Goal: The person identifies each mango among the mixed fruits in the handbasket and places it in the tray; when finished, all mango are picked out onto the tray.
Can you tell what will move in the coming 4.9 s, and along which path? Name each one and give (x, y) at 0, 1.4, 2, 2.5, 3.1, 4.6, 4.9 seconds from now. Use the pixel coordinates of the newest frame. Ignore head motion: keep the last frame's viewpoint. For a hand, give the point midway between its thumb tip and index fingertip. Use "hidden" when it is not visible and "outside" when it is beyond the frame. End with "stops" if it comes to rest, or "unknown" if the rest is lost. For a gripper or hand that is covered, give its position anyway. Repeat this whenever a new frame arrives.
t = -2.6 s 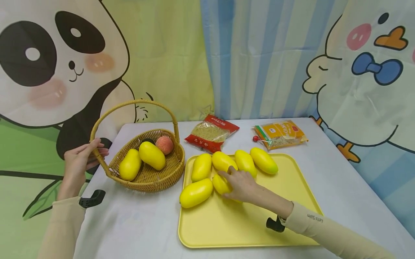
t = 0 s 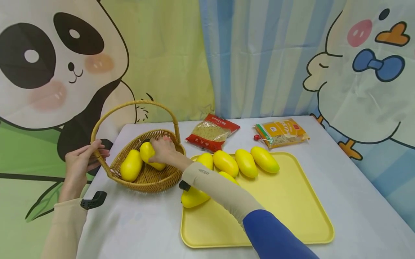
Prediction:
yellow mango: (152, 155) (157, 164) (163, 157) (169, 152) (213, 157) (247, 186) (246, 185)
right hand: (146, 152) (148, 164) (153, 154) (159, 148) (204, 151) (241, 181) (241, 181)

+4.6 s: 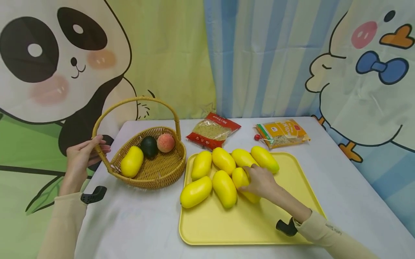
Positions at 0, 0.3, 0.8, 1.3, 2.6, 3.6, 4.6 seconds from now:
yellow mango: (132, 162) (132, 162) (132, 162) (132, 162) (131, 164) (138, 171) (149, 163)
right hand: (240, 180) (241, 181) (231, 170) (185, 153) (127, 164) (133, 176) (143, 167)

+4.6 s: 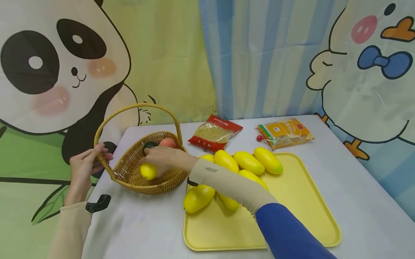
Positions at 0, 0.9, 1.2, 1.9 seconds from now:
yellow mango: (151, 168) (205, 155) (233, 157) (277, 169)
right hand: (145, 172) (198, 160) (228, 161) (273, 172)

